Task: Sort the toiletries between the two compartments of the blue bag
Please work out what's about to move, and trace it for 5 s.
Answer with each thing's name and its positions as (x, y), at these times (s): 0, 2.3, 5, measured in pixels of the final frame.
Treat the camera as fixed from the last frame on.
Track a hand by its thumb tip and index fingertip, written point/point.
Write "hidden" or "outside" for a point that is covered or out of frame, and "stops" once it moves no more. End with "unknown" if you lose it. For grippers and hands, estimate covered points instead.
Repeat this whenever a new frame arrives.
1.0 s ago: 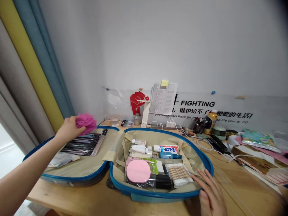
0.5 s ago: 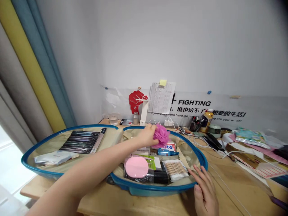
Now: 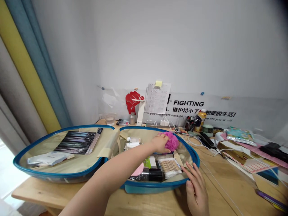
pink mesh bath pouf: (171, 142) (165, 141) (165, 141)
white wipes packet: (50, 159) (116, 125) (147, 143)
pack of dark toothbrushes: (78, 142) (78, 142) (81, 136)
left hand: (169, 152)/(168, 139) (111, 129)/(121, 128) (68, 139)/(70, 141)

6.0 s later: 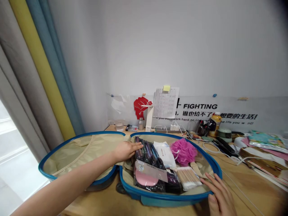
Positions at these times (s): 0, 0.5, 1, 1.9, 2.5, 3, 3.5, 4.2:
pack of dark toothbrushes: (148, 159) (145, 164) (145, 161) (145, 161) (144, 160) (149, 156) (120, 132) (94, 151)
left hand: (134, 151)/(143, 146) (130, 155)/(139, 157) (105, 183)/(111, 161) (105, 188)/(110, 177) (78, 186)/(80, 173) (80, 192)/(84, 179) (79, 190)/(83, 177) (78, 187)/(82, 172)
right hand: (208, 193)/(200, 181) (208, 193)/(200, 180) (200, 194)/(200, 180) (207, 177)/(202, 163) (158, 154)/(160, 151) (163, 152)/(162, 149) (138, 120)/(142, 121) (97, 146)/(97, 142)

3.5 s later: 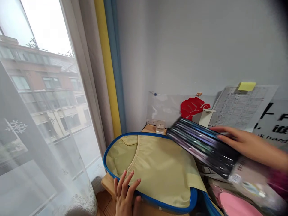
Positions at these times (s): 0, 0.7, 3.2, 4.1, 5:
white wipes packet: (260, 189) (260, 189) (218, 148) (125, 170) (131, 172)
pack of dark toothbrushes: (214, 153) (145, 154) stops
left hand: (136, 192)/(138, 180) (138, 192)/(138, 175) (133, 189)/(129, 174) stops
right hand: (215, 132)/(210, 132) (144, 147)/(143, 142) (214, 152)/(207, 145) (128, 172)/(126, 165) (265, 181)/(264, 159)

